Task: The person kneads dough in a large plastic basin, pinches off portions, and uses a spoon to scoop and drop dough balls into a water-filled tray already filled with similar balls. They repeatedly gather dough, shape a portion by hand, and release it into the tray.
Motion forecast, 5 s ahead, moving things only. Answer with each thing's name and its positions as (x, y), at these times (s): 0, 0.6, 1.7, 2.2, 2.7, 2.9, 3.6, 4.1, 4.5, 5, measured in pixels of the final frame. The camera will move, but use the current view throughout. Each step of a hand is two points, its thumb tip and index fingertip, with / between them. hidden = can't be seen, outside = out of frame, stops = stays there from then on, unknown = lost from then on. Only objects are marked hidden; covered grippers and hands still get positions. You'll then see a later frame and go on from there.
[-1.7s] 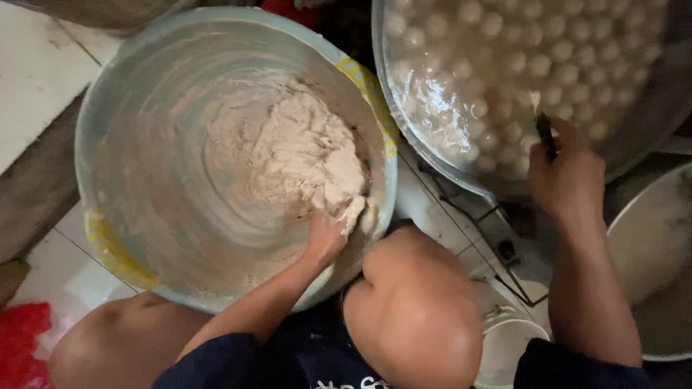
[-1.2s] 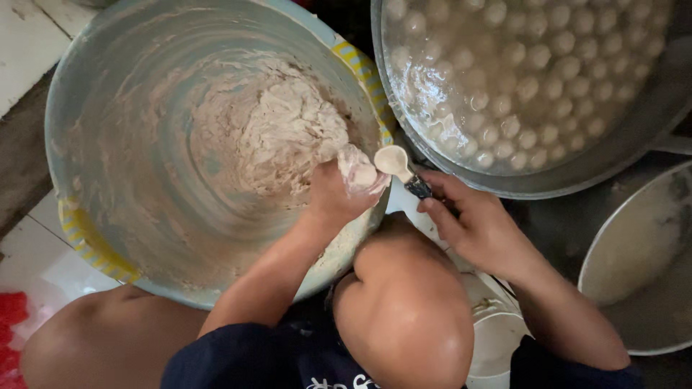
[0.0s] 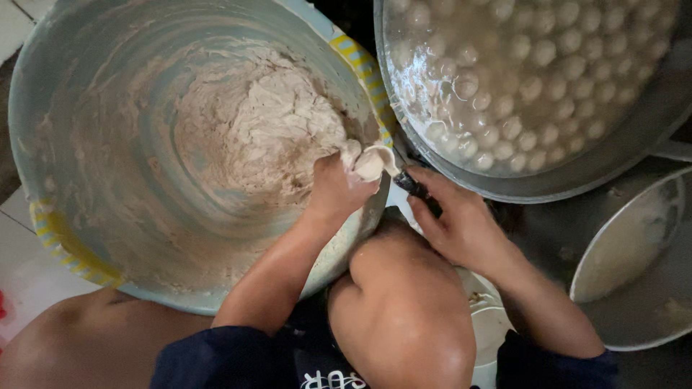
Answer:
black-handled spoon: (398, 175) (515, 117) (397, 179) (458, 110) (389, 170) (387, 171) (536, 24) (404, 161) (423, 157) (480, 135)
left hand: (375, 172)/(369, 161) (303, 145)/(272, 129) (382, 173)/(374, 162) (359, 149)/(349, 150) (373, 166)/(365, 152) (364, 163)/(350, 143) (354, 153)/(348, 140) (384, 161)/(370, 151) (362, 161)/(335, 143) (374, 162)/(371, 161)
right hand: (414, 200)/(411, 165) (510, 149)/(519, 118) (418, 204)/(410, 179) (472, 142)/(476, 112) (410, 197)/(407, 165) (409, 195)/(400, 172) (529, 64)/(550, 33) (422, 189)/(417, 160) (444, 186)/(436, 157) (475, 169)/(477, 145)

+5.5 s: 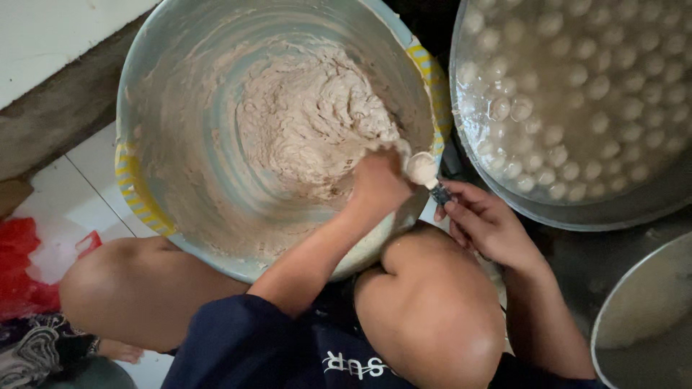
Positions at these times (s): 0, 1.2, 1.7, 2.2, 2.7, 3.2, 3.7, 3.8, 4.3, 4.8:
black-handled spoon: (432, 184) (441, 243) (444, 239) (448, 236) (452, 233) (555, 127) (610, 137) (572, 150) (438, 197) (573, 166)
mass of pale dough: (316, 121) (337, 122) (324, 115) (324, 115) (317, 119) (326, 131) (330, 123) (330, 112) (331, 120) (327, 121)
left hand: (410, 178)/(394, 160) (311, 175)/(301, 158) (246, 156)/(232, 139) (254, 137)/(247, 120) (229, 108)/(223, 104) (308, 172)/(298, 159) (379, 169)/(374, 160) (398, 165)/(389, 155) (421, 186)/(409, 174) (404, 168)/(393, 170)
right hand: (452, 205)/(439, 185) (435, 245)/(444, 239) (427, 224)/(437, 220) (423, 229)/(432, 224) (443, 243)/(453, 234) (544, 147)/(559, 140) (594, 168)/(611, 149) (567, 184)/(575, 162) (458, 230)/(450, 201) (559, 198)/(569, 174)

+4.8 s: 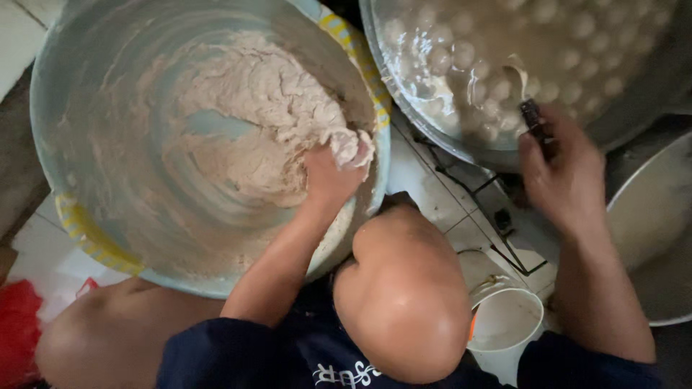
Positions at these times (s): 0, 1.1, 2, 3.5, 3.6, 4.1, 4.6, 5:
black-handled spoon: (527, 103) (534, 124) (410, 155) (405, 125) (427, 78) outside (390, 145) (477, 33)
mass of pale dough: (272, 119) (280, 128) (283, 110) (280, 115) (289, 118) (268, 106) (271, 109) (275, 112)
left hand: (364, 146)/(355, 151) (233, 165)/(223, 151) (382, 154)/(365, 150) (344, 116)/(301, 97) (324, 105)/(281, 88) (362, 126)/(358, 121) (379, 139)/(368, 128) (358, 120)/(340, 111)
right hand: (519, 139)/(525, 112) (531, 157)/(543, 127) (432, 186)/(426, 153) (431, 148)/(417, 140) (450, 106)/(435, 102) (519, 24)/(531, 4) (413, 167)/(402, 145) (485, 68)/(486, 28)

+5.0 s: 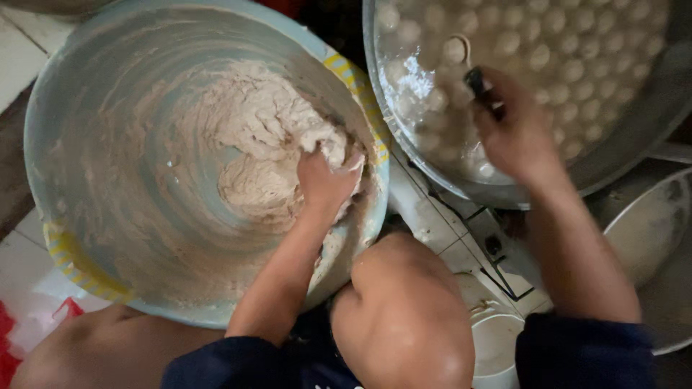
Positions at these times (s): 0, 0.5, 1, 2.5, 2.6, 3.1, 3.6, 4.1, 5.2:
black-handled spoon: (470, 73) (393, 173) (418, 102) (451, 58) (453, 72) (387, 157) (478, 49) (387, 162) (401, 160)
mass of pale dough: (272, 138) (270, 137) (284, 146) (266, 137) stops
left hand: (354, 148)/(336, 138) (372, 169)/(360, 160) (248, 172)/(242, 166) (356, 141)/(348, 140) (360, 144)/(351, 147) (368, 150)/(352, 145) (358, 147)/(348, 146) (367, 162)/(357, 144) (374, 159)/(359, 158)
right hand: (478, 106)/(479, 69) (416, 200)/(407, 165) (437, 134)/(423, 113) (465, 87)/(465, 55) (461, 114)/(459, 91) (418, 177)/(401, 151) (479, 93)/(478, 60) (415, 188)/(400, 163) (429, 185)/(420, 162)

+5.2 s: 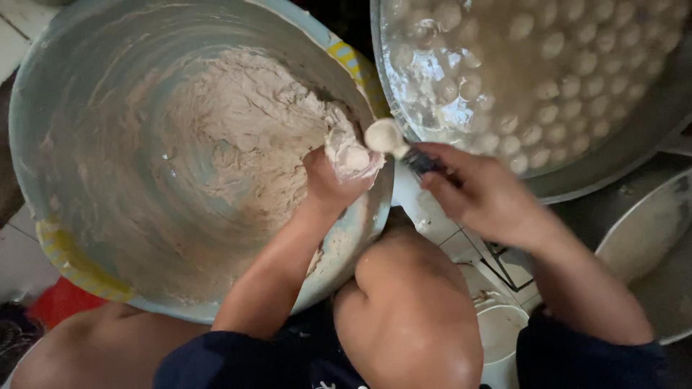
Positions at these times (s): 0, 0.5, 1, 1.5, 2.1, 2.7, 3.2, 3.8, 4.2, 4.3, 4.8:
black-handled spoon: (405, 152) (432, 115) (407, 153) (420, 139) (572, 60) (397, 185) (428, 175) (402, 176) (532, 104) (540, 101) (422, 176)
mass of pale dough: (262, 128) (260, 128) (263, 128) (270, 133) (265, 138) (264, 136) (266, 136) (261, 132) (279, 136) (276, 133) (266, 131)
left hand: (377, 151)/(361, 149) (358, 137)/(342, 128) (376, 150)/(362, 151) (331, 139)/(293, 123) (340, 147)/(334, 136) (376, 163)/(364, 148) (348, 144)/(343, 143) (347, 160)/(329, 154) (273, 168)/(251, 162) (300, 171)/(284, 161) (382, 173)/(368, 171)
right hand: (434, 179)/(425, 155) (449, 152)/(441, 117) (431, 179)/(427, 144) (446, 167)/(434, 140) (554, 108)/(564, 81) (422, 205)/(410, 183) (452, 200)/(446, 167) (428, 200)/(415, 172) (538, 141)/(555, 105) (547, 140)/(562, 104) (451, 204)/(444, 172)

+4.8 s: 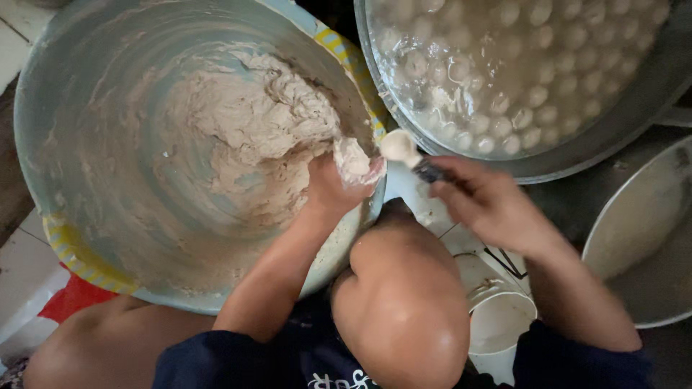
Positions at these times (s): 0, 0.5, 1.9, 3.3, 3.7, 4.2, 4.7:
black-handled spoon: (416, 162) (439, 150) (546, 115) (535, 92) (425, 163) (425, 157) (477, 133)
left hand: (378, 162)/(364, 160) (352, 152)/(334, 144) (360, 164)/(354, 163) (356, 156)/(351, 143) (377, 166)/(369, 156) (360, 156)/(348, 148) (372, 154)/(362, 161)
right hand: (446, 188)/(438, 157) (458, 175)/(456, 140) (529, 154)/(537, 129) (542, 122)/(558, 93) (459, 190)/(449, 160) (449, 177)/(438, 154) (486, 157)/(481, 137)

